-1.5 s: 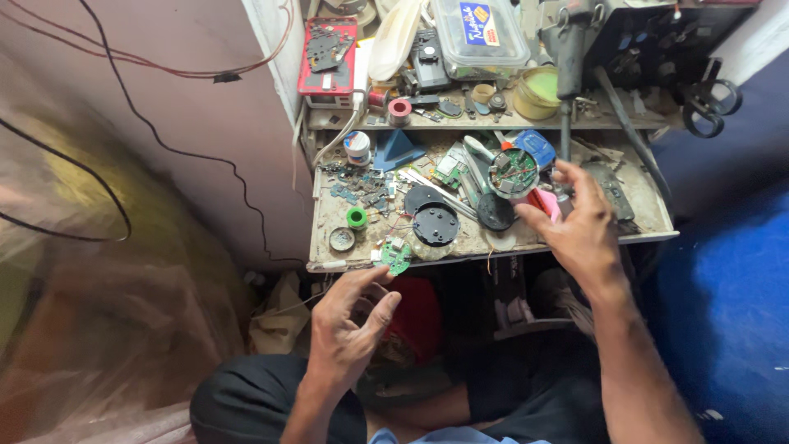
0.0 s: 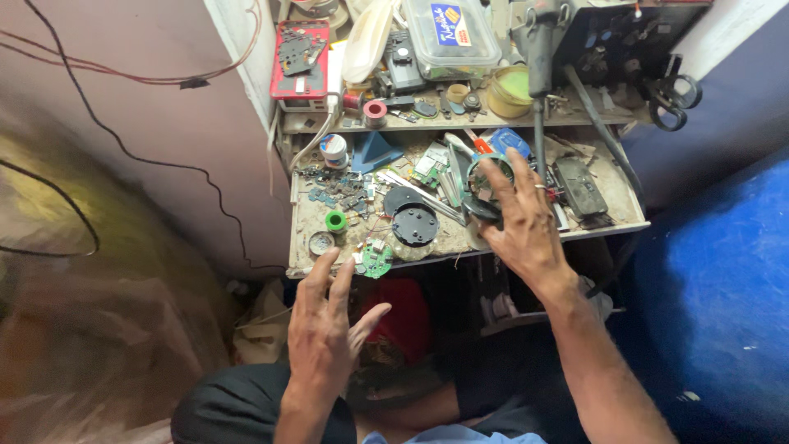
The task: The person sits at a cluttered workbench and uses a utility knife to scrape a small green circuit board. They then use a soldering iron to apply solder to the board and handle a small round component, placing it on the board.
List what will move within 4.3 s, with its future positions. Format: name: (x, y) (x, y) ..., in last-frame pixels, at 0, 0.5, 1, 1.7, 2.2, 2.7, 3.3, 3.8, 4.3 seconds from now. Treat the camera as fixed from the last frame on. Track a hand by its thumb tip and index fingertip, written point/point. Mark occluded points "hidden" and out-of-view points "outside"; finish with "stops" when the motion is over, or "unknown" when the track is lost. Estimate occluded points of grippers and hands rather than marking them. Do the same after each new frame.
small round green circuit board: (374, 258) (374, 258) (374, 258) (375, 260) (375, 260) (379, 259) (385, 255) (400, 262) (407, 248)
round black casing on a clear jar: (415, 224) (415, 224) (415, 224) (415, 223) (398, 217) (400, 208) (390, 209) (373, 210) (368, 222)
left hand: (383, 306)/(348, 258) (382, 329)/(355, 274) (373, 309)/(358, 269) (366, 304)/(373, 271) (372, 306)/(380, 276) (381, 298)/(389, 270) (380, 291)/(387, 266) (392, 295)/(398, 272) (410, 283)/(417, 260)
right hand: (484, 221)/(487, 159) (482, 228)/(495, 137) (479, 203)/(487, 143) (411, 258)/(410, 191) (415, 246)/(374, 191) (421, 237)/(386, 180) (420, 233)/(378, 181) (396, 240)/(368, 180) (422, 222)/(408, 184)

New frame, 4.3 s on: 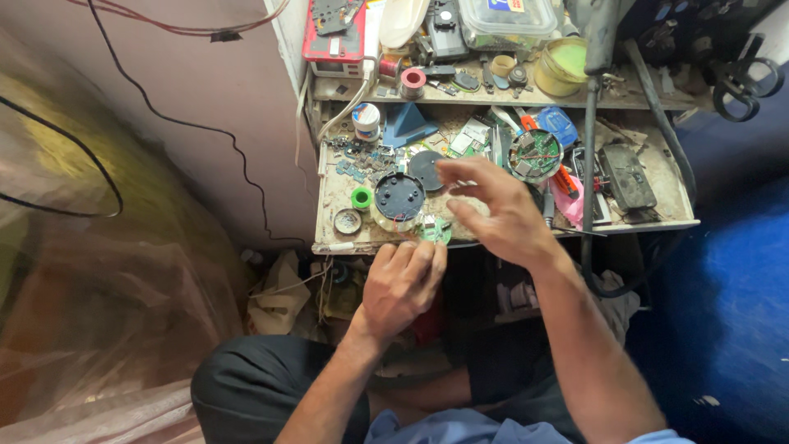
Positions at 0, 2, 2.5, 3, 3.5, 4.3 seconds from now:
orange utility knife: (562, 179) (562, 179) (562, 179) (559, 181) (593, 161) (585, 286)
pink cloth: (567, 201) (567, 201) (567, 201) (573, 203) (577, 205) (553, 330)
right hand: (450, 204)/(438, 163) (524, 325)/(524, 318) (573, 243)/(580, 234) (549, 196)/(565, 193) (603, 209)/(602, 208) (595, 336)/(585, 322)

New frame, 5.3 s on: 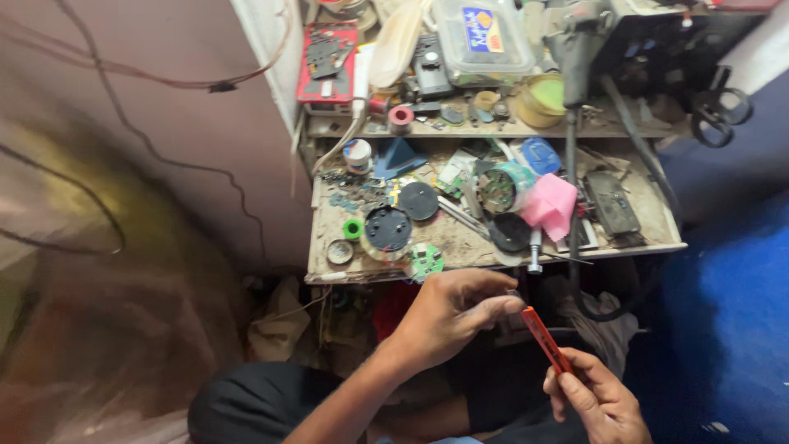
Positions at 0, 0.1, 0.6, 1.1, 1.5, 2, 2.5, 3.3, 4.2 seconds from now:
orange utility knife: (546, 342) (535, 345) (499, 360) (487, 377) (464, 383) (451, 391) (449, 387) (437, 335) (387, 269)
left hand: (514, 303)/(512, 291) (497, 314)/(500, 315) (405, 325)/(420, 325) (372, 337)/(380, 345) (388, 356)/(392, 350) (392, 352)/(395, 358) (401, 364)/(404, 370) (342, 326)/(321, 309) (369, 266)/(329, 222)
right hand: (570, 381)/(558, 354) (561, 383)/(548, 356) (536, 391)/(517, 369) (506, 399)/(485, 390) (485, 402)/(466, 388) (473, 403)/(453, 396) (466, 404)/(460, 410) (454, 363)/(447, 335) (411, 295)/(399, 264)

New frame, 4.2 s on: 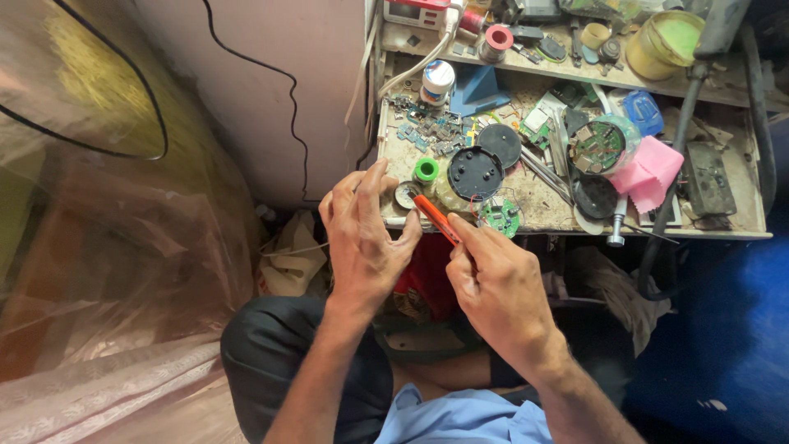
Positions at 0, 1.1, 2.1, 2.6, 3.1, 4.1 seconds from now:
orange utility knife: (438, 220) (475, 255) (547, 260) (545, 260) (545, 259) (735, 198)
left hand: (412, 213)/(381, 159) (412, 214)/(367, 156) (455, 256)/(475, 228) (456, 255)/(475, 228) (456, 255)/(474, 228) (456, 249)/(454, 233)
right hand: (459, 250)/(451, 215) (504, 282)/(493, 251) (542, 322)/(542, 286) (539, 319)/(539, 285) (540, 318)/(539, 282) (684, 224)/(693, 204)

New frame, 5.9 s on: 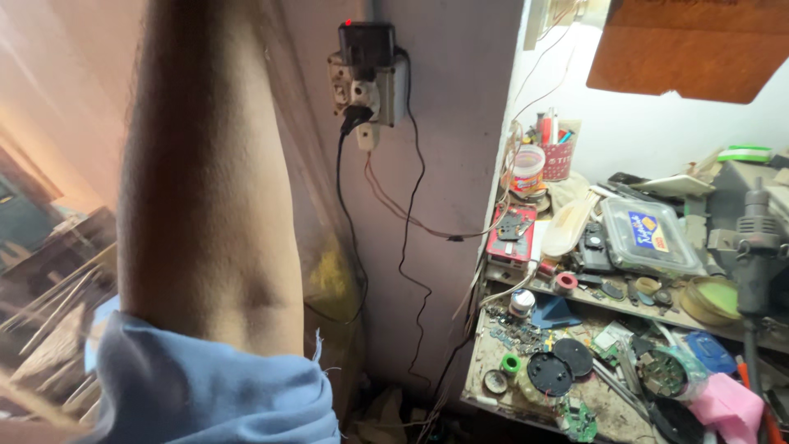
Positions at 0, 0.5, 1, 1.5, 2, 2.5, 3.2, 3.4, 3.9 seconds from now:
blue-handled soldering iron: hidden hidden hidden outside outside outside (626, 430) (640, 433) (634, 432)
left hand: (240, 111)/(226, 128) (307, 170)/(287, 179) unknown

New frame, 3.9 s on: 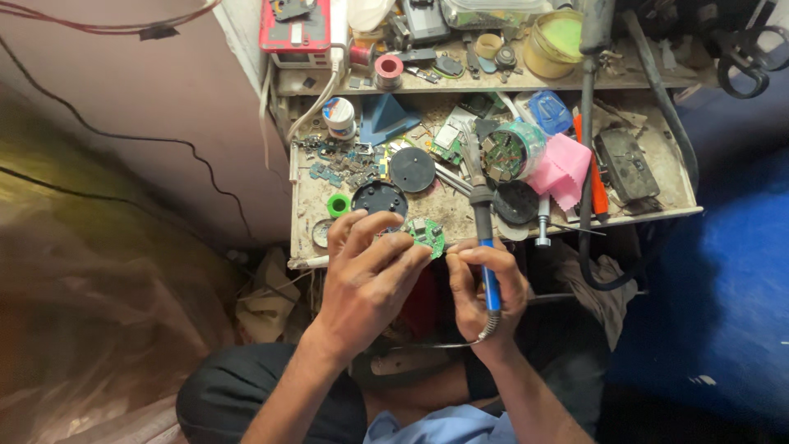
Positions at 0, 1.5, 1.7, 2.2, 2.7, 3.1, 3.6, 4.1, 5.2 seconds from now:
blue-handled soldering iron: (485, 227) (463, 255) (457, 256) (453, 253) (456, 255) (452, 254) (456, 261) (451, 260) (575, 288)
left hand: (423, 265)/(427, 253) (409, 270)/(418, 255) (409, 271)/(418, 254) (404, 269)/(410, 260) (410, 262)/(415, 253) (406, 264)/(410, 253) (405, 265)/(408, 256) (404, 267)/(407, 255) (410, 265)/(411, 253)
right hand: (451, 259)/(468, 254) (435, 263)/(449, 259) (436, 267)/(446, 263) (411, 274)/(443, 262) (422, 266)/(444, 263) (427, 262)/(442, 260) (439, 277)/(447, 268) (431, 271)/(442, 268) (574, 288)/(570, 263)

